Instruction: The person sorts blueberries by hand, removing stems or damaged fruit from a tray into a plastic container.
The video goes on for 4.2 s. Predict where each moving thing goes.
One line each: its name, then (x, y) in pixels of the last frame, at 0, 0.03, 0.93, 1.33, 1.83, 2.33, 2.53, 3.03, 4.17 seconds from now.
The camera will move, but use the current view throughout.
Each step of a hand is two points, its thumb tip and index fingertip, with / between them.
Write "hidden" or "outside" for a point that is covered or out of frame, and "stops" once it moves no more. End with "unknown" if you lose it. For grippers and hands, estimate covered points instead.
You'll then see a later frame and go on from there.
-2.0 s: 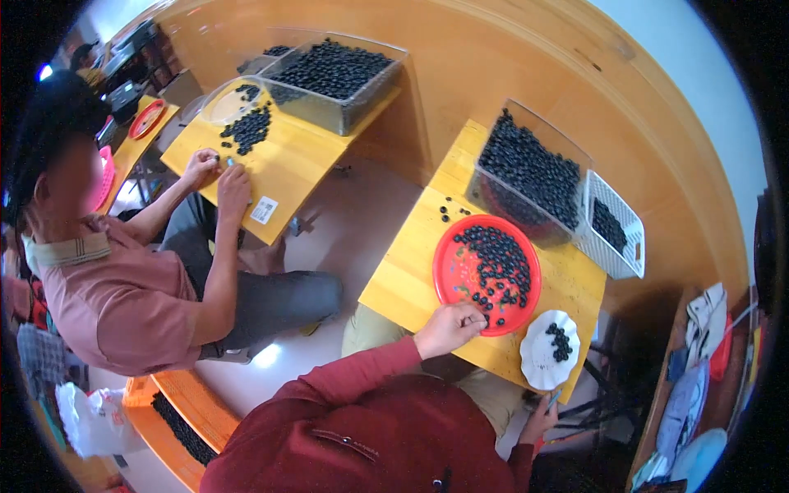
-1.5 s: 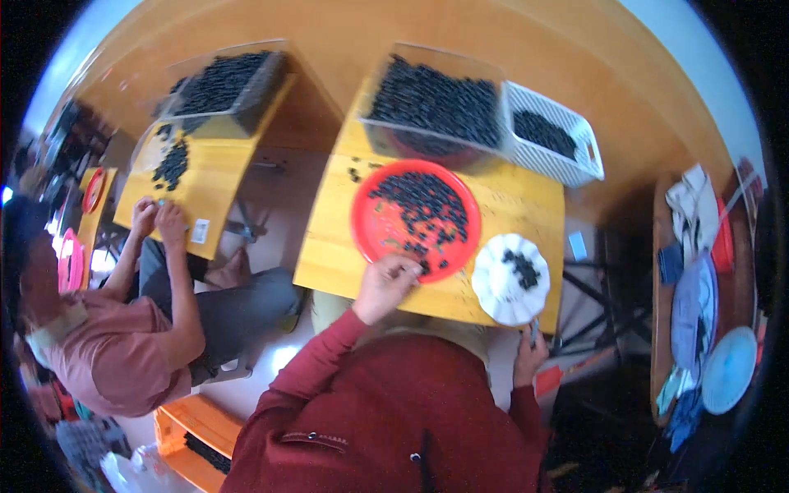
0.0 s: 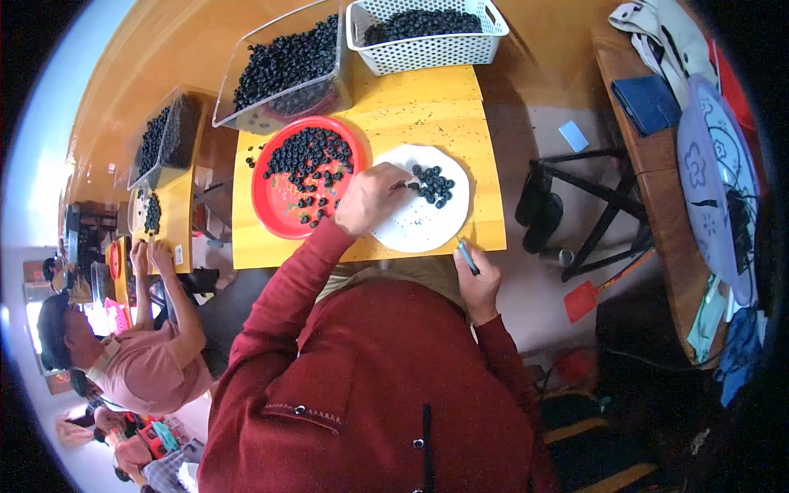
small knife with teal handle: (467, 258) (468, 257) (457, 242) (423, 242) (416, 244) (410, 250) (409, 249) (403, 258) (420, 252)
blueberry: (413, 186) (412, 186) (400, 207) (393, 229) (386, 240) (383, 250) (383, 252) (382, 260) (380, 278)
left hand: (406, 194)/(406, 182) (405, 194)/(405, 181) (389, 199)/(396, 191) (379, 224)/(389, 221) (375, 240)/(384, 234) (369, 244)/(379, 244) (369, 246)/(380, 243) (371, 254)/(380, 249) (368, 275)/(376, 270)
right hand: (457, 252)/(463, 241) (457, 252)/(463, 241) (433, 244)/(439, 230) (395, 242)/(401, 230) (386, 248)/(394, 242) (383, 257)/(389, 246) (383, 261)/(389, 251) (374, 270)/(384, 256) (400, 270)/(396, 265)

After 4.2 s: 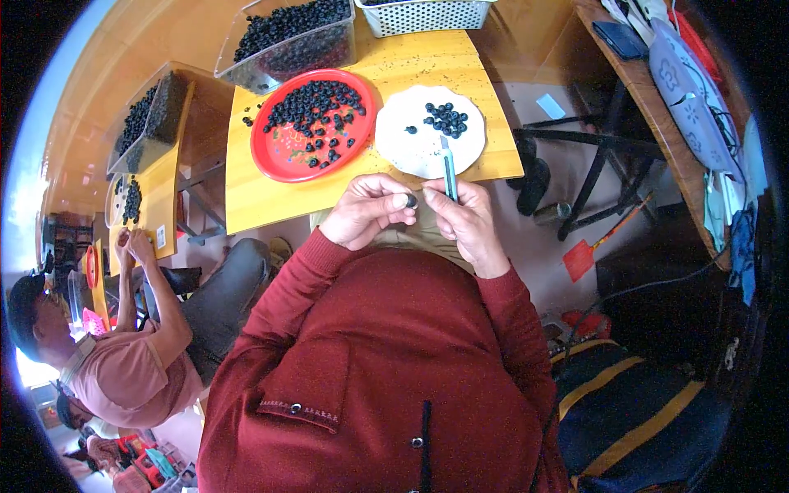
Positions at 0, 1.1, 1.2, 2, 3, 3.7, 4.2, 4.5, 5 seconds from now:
small knife with teal handle: (450, 171) (424, 217) (424, 218) (429, 224) (467, 208) (477, 220) (475, 221) (475, 222) (481, 225)
blueberry: (411, 201) (401, 200) (401, 200) (404, 210) (352, 161) hidden hidden hidden hidden
blueberry: (411, 129) (411, 129) (411, 129) (411, 129) (411, 129) (411, 129) (422, 137) (432, 139) (442, 143)
left hand: (398, 198)/(405, 194) (389, 199)/(397, 192) (389, 199)/(397, 192) (390, 207)/(396, 208) (347, 164)/(348, 159) (402, 138)/(405, 129) (415, 144)/(417, 136) (424, 148)/(420, 141) (441, 153)/(437, 140)
right hand: (431, 192)/(424, 190) (427, 223)/(432, 206) (428, 224)/(433, 207) (433, 230)/(436, 216) (472, 216)/(469, 210) (482, 231)/(476, 226) (480, 233)/(473, 230) (481, 234)/(475, 231) (487, 234)/(479, 235)

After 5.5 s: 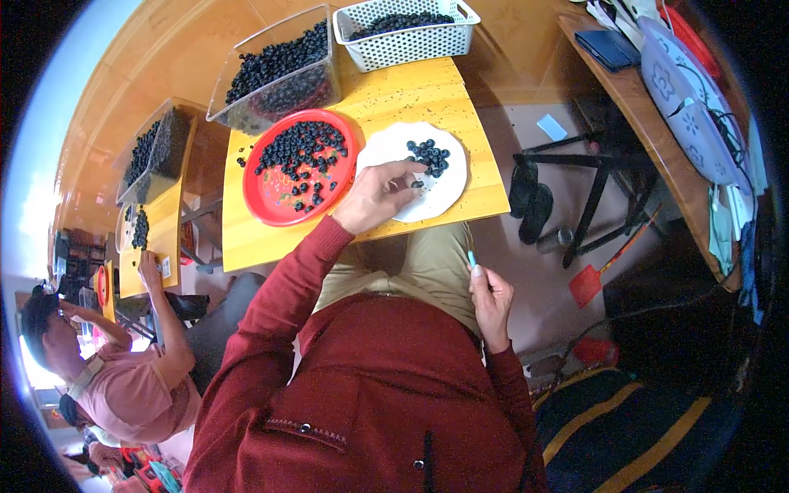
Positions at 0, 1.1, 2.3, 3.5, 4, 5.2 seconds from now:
small knife with teal handle: (472, 259) (428, 223) (397, 229) (450, 220) (472, 232) (454, 216)
blueberry: (418, 184) (373, 206) (368, 219) (329, 204) hidden hidden
left hand: (418, 194)/(418, 182) (366, 209)/(373, 199) (362, 218)/(374, 214) (327, 210)/(326, 202) (385, 185)/(384, 173) (389, 192)/(395, 180)
right hand: (477, 269)/(468, 272) (426, 233)/(426, 228) (396, 237)/(398, 221) (451, 229)/(448, 227) (475, 245)/(470, 244) (454, 229)/(451, 227)

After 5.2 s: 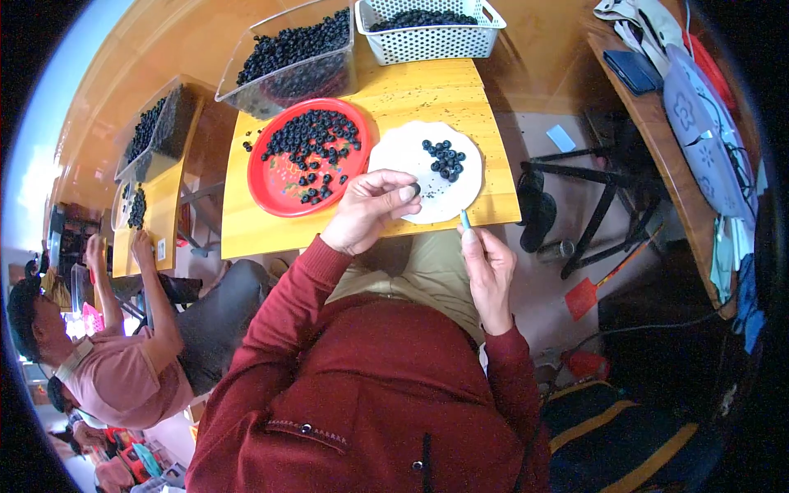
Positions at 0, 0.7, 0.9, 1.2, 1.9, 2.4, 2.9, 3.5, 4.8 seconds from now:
small knife with teal handle: (466, 222) (443, 218) (445, 219) (447, 208) (437, 239) (435, 244) (456, 242) (466, 247) (489, 260)
blueberry: (415, 189) (421, 222) (423, 222) (419, 226) (416, 223) (412, 228) (414, 231) (327, 180) hidden
left hand: (404, 192)/(411, 180) (407, 221)/(417, 213) (409, 225)/(417, 217) (407, 228)/(414, 219) (403, 226)/(409, 216) (400, 231)/(405, 224) (401, 234)/(407, 227) (320, 185)/(318, 179) (427, 188)/(431, 172)
right hand: (466, 235)/(462, 232) (423, 226)/(424, 219) (425, 227)/(426, 220) (432, 224)/(424, 224) (437, 246)/(437, 232) (438, 251)/(438, 237) (455, 248)/(454, 234) (465, 257)/(467, 244) (486, 270)/(481, 264)

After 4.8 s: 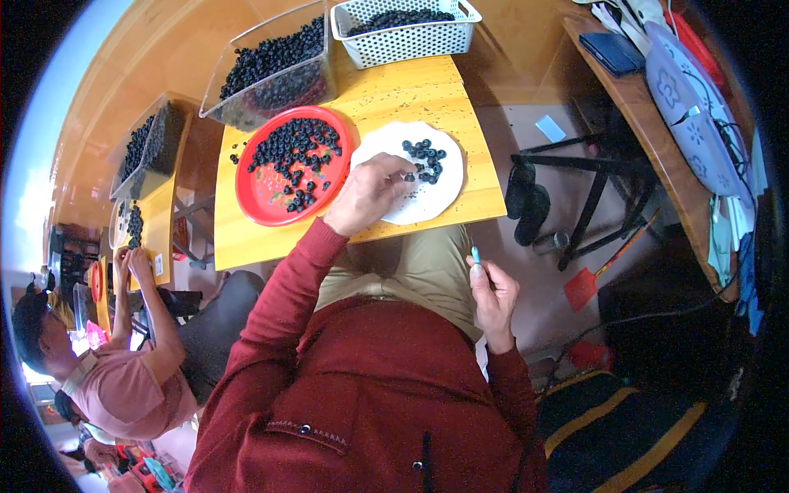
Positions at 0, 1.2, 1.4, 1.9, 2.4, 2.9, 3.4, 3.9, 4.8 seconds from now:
small knife with teal handle: (476, 256) (407, 233) (403, 233) (404, 238) (406, 239) (441, 217) (458, 233) (473, 245) (472, 240)
blueberry: (409, 177) (383, 210) (383, 214) (384, 219) (380, 223) (369, 227) hidden hidden hidden
left hand: (408, 188)/(412, 172) (369, 215)/(374, 203) (368, 218)/(375, 205) (369, 221)/(376, 211) (366, 220)/(374, 216) (356, 228)/(366, 226) (315, 193)/(315, 186) (405, 192)/(406, 178) (412, 198)/(413, 188)
right hand: (473, 267)/(469, 261) (407, 244)/(410, 235) (401, 244)/(403, 232) (401, 245)/(403, 230) (407, 242)/(412, 228) (437, 230)/(440, 222) (456, 244)/(456, 241) (472, 257)/(470, 251) (469, 253)/(467, 247)

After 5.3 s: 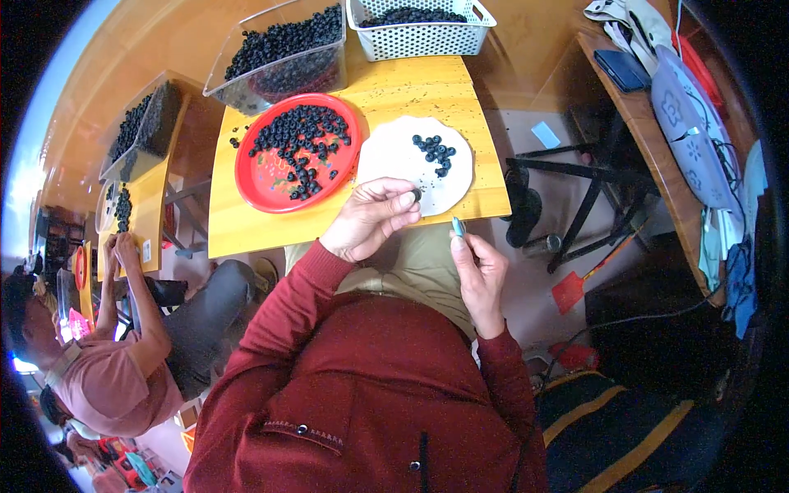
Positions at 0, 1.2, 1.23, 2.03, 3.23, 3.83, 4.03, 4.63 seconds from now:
small knife with teal handle: (459, 229) (417, 237) (417, 237) (412, 225) (507, 238) (490, 242) (481, 236) (444, 227)
blueberry: (415, 195) (389, 217) (389, 218) (395, 228) hidden hidden hidden hidden
blueberry: hidden hidden hidden hidden hidden (436, 184) (430, 188) (420, 204)
left hand: (402, 198)/(409, 186) (376, 216)/(383, 211) (375, 217)/(383, 212) (380, 226)/(388, 215) (432, 184)/(435, 172) (431, 192)/(435, 180) (426, 195)/(429, 187) (411, 206)/(414, 194)
right hand: (455, 239)/(452, 235) (413, 243)/(419, 229) (414, 243)/(419, 229) (402, 235)/(402, 221) (494, 245)/(493, 243) (479, 248)/(477, 245) (470, 242)/(469, 239) (443, 235)/(445, 223)

